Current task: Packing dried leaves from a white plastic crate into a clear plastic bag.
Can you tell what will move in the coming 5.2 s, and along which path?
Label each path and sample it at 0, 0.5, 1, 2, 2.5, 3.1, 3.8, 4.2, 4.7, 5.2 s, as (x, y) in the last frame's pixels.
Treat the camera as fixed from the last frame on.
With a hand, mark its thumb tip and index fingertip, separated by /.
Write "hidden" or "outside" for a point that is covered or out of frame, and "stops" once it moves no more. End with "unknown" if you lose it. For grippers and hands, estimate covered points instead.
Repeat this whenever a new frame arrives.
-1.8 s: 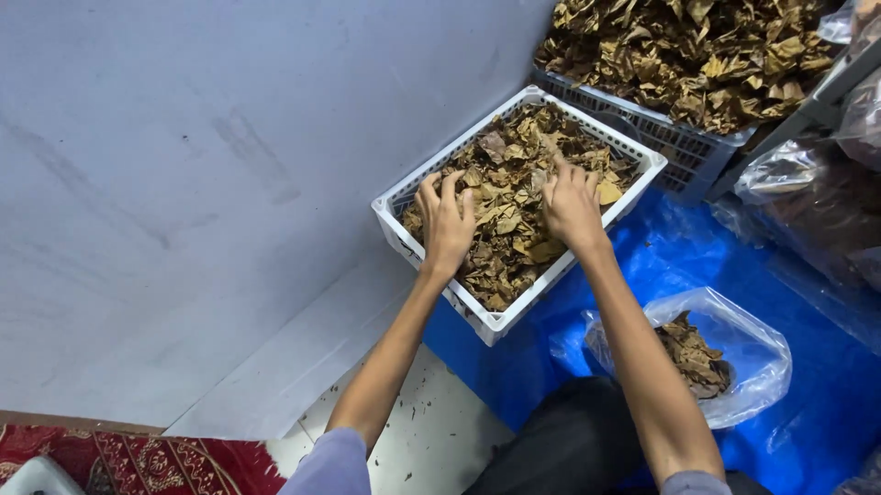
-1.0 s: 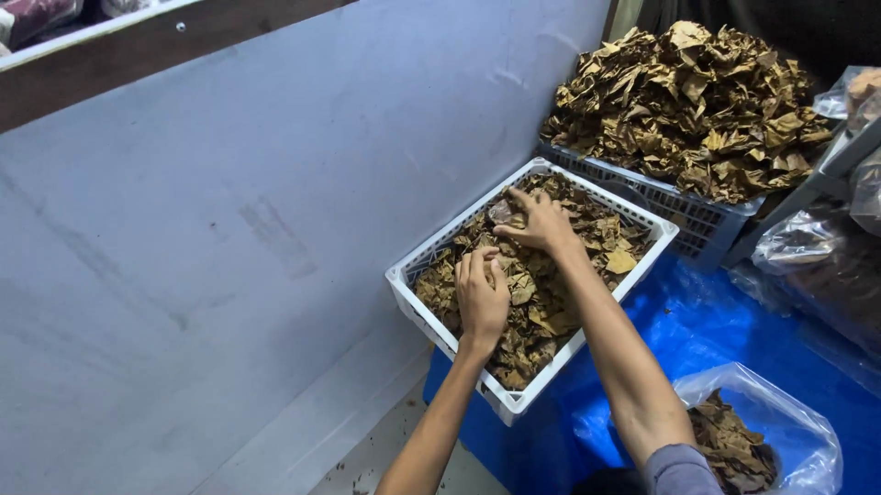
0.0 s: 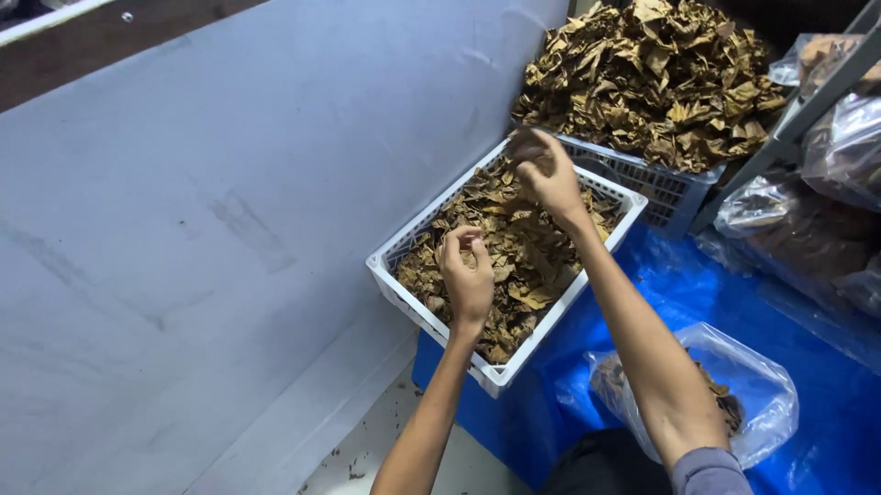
handful of dried leaves: hidden (509, 211) (512, 207) (557, 169) (513, 190) (497, 176) (493, 174) (500, 179) (526, 196) (704, 365)
left hand: (477, 242)/(483, 232) (489, 204)/(495, 192) (503, 209)/(513, 204) (513, 175)/(517, 169) (484, 159)/(514, 150) (475, 161)/(492, 153) (461, 168)/(488, 160) (467, 168)/(489, 171) (505, 172)/(512, 165) (679, 325)/(690, 330)
right hand: (508, 172)/(521, 133) (512, 189)/(530, 174) (506, 217)/(504, 181) (568, 145)/(577, 130) (513, 177)/(510, 160) (490, 171)/(489, 151) (492, 157)/(497, 135) (500, 166)/(514, 139) (529, 190)/(538, 170) (736, 356)/(754, 339)

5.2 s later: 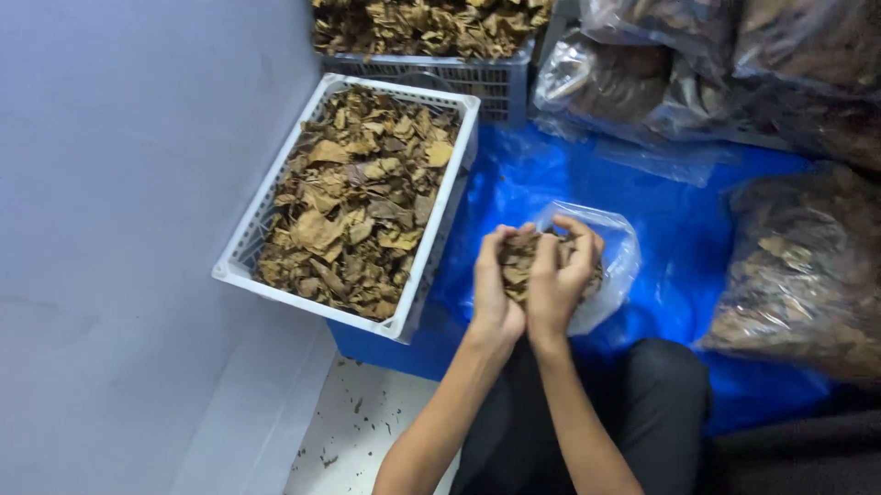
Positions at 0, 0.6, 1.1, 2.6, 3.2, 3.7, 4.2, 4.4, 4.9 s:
open clear plastic bag: (585, 269) (585, 269) (576, 277) (555, 282) stops
handful of dried leaves: (529, 258) (556, 265) (561, 271) hidden hidden hidden hidden hidden hidden
handful of dried leaves: hidden hidden hidden hidden hidden (394, 179) (377, 183) (372, 188) (386, 186)
left hand: (501, 231)/(513, 231) (558, 233)/(537, 225) (583, 289)/(573, 240) (466, 267)/(485, 247) (352, 192)/(361, 178) (349, 191)/(357, 176) (333, 193)/(345, 177) (332, 191)/(342, 174) (330, 191)/(338, 176)
right hand: (544, 242)/(552, 221) (571, 247)/(579, 233) (634, 254)/(635, 230) (529, 257)/(543, 220) (403, 220)/(402, 149) (419, 190)/(411, 169) (386, 178)/(367, 144) (372, 187)/(363, 174) (410, 192)/(400, 177)

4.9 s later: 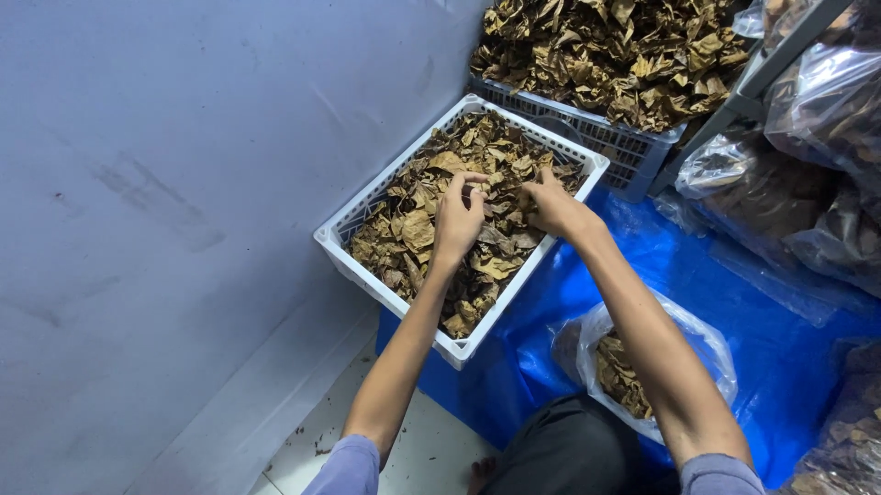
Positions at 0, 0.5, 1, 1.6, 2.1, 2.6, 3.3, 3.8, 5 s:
open clear plastic bag: (650, 366) (650, 366) (650, 366) (650, 366) (650, 366) (650, 366) (677, 352) (670, 352) (653, 356)
handful of dried leaves: (511, 203) (532, 188) (567, 252) (649, 345) (658, 332) (655, 343) (646, 341) hidden hidden
left hand: (476, 192)/(488, 181) (487, 186)/(489, 176) (558, 223)/(584, 215) (691, 324)/(668, 314) (671, 319)/(665, 294) (648, 347)/(675, 300) (631, 311)/(628, 311) (623, 314)/(619, 312) (480, 239)/(482, 212)
right hand: (530, 218)/(525, 200) (537, 162)/(545, 147) (569, 252)/(572, 239) (697, 329)/(697, 318) (678, 344)/(682, 326) (692, 361)/(697, 338) (600, 347)/(605, 328) (611, 359)/(614, 324) (511, 235)/(509, 179)

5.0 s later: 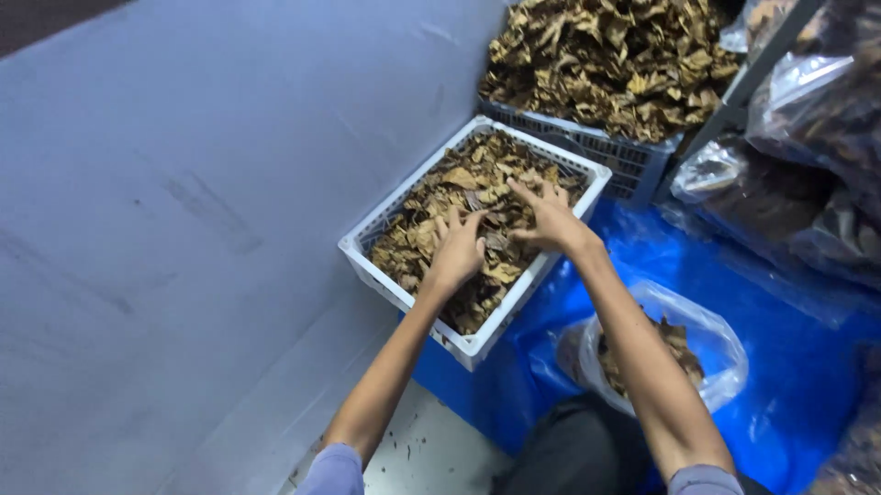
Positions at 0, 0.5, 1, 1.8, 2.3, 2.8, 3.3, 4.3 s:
handful of dried leaves: hidden (498, 211) (508, 210) (511, 205) (504, 203) (494, 209) (508, 188) (469, 201)
left hand: (485, 240)/(487, 215) (480, 213)/(485, 186) (465, 217)/(469, 190) (466, 205)/(481, 189) (467, 206)/(479, 191) (467, 205)/(478, 191) (465, 188)/(468, 174) (436, 180)/(449, 180)
right hand: (515, 236)/(511, 184) (508, 229)/(511, 204) (522, 218)/(512, 188) (527, 205)/(519, 184) (516, 216)/(511, 173) (507, 217)/(499, 202) (510, 170)/(525, 155) (460, 189)/(478, 155)

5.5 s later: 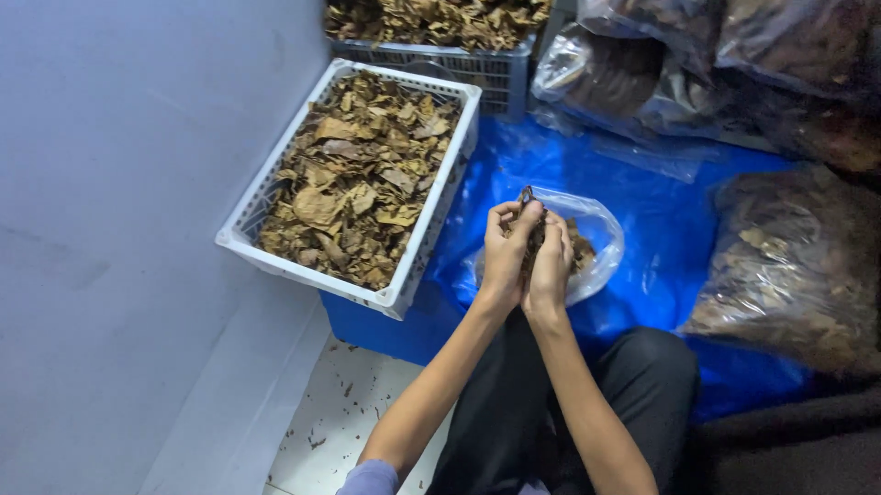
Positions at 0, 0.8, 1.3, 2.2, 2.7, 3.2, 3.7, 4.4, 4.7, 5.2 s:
open clear plastic bag: (557, 249) (557, 249) (557, 249) (571, 248) (574, 252) (553, 255) (566, 248) (578, 242) (572, 241) (580, 246)
handful of dried leaves: (531, 234) (549, 239) (534, 254) hidden hidden hidden hidden hidden hidden hidden
left hand: (545, 207)/(527, 207) (565, 222)/(546, 205) (505, 257)/(485, 229) (520, 223)/(525, 222) (518, 226)/(519, 216) (568, 282)/(573, 271) (573, 261)/(587, 237) (556, 295)/(586, 230) (584, 258)/(593, 239) (560, 253)/(554, 224)
right hand: (538, 218)/(528, 210) (558, 256)/(558, 225) (523, 264)/(520, 234) (533, 267)/(532, 253) (531, 249)/(533, 246) (593, 237)/(593, 223) (613, 205)/(611, 195) (626, 204)/(623, 195) (611, 205)/(620, 195) (593, 224)/(622, 198)

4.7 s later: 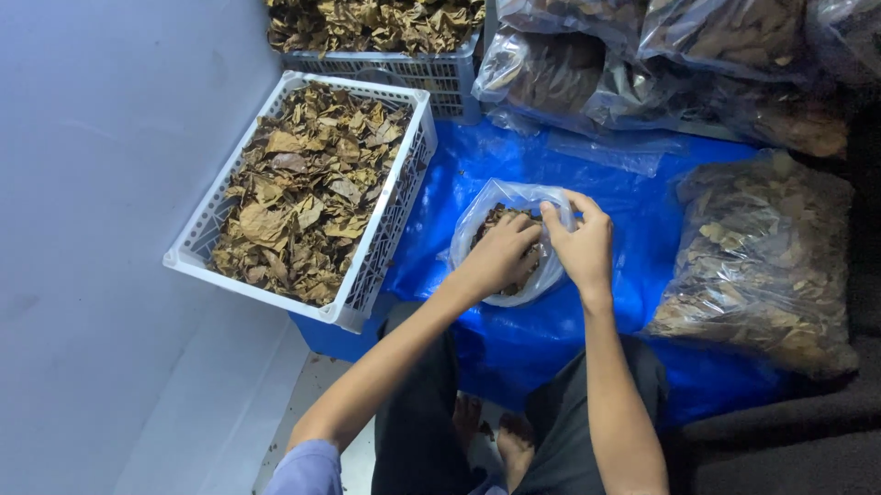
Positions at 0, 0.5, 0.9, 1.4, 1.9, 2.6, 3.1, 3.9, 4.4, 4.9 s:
open clear plastic bag: (511, 242) (515, 247) (507, 248) (496, 257) (496, 261) (503, 269) (512, 262) (512, 251) (487, 281) (487, 281)
left hand: (533, 258)/(541, 238) (502, 255)/(492, 225) (461, 245)/(465, 247) (448, 250)/(450, 244) (470, 233)/(450, 235) (444, 245)/(463, 244) (435, 252)/(457, 219) (471, 249)/(469, 217) (233, 228)/(234, 213) (261, 216)/(252, 213)
right hand: (546, 204)/(557, 194) (524, 224)/(560, 196) (527, 259)/(553, 224) (559, 257)/(560, 263) (550, 222)/(549, 248) (573, 267)/(593, 227) (554, 277)/(551, 270) (529, 285)/(525, 237) (358, 230)/(362, 214) (322, 201)/(330, 162)

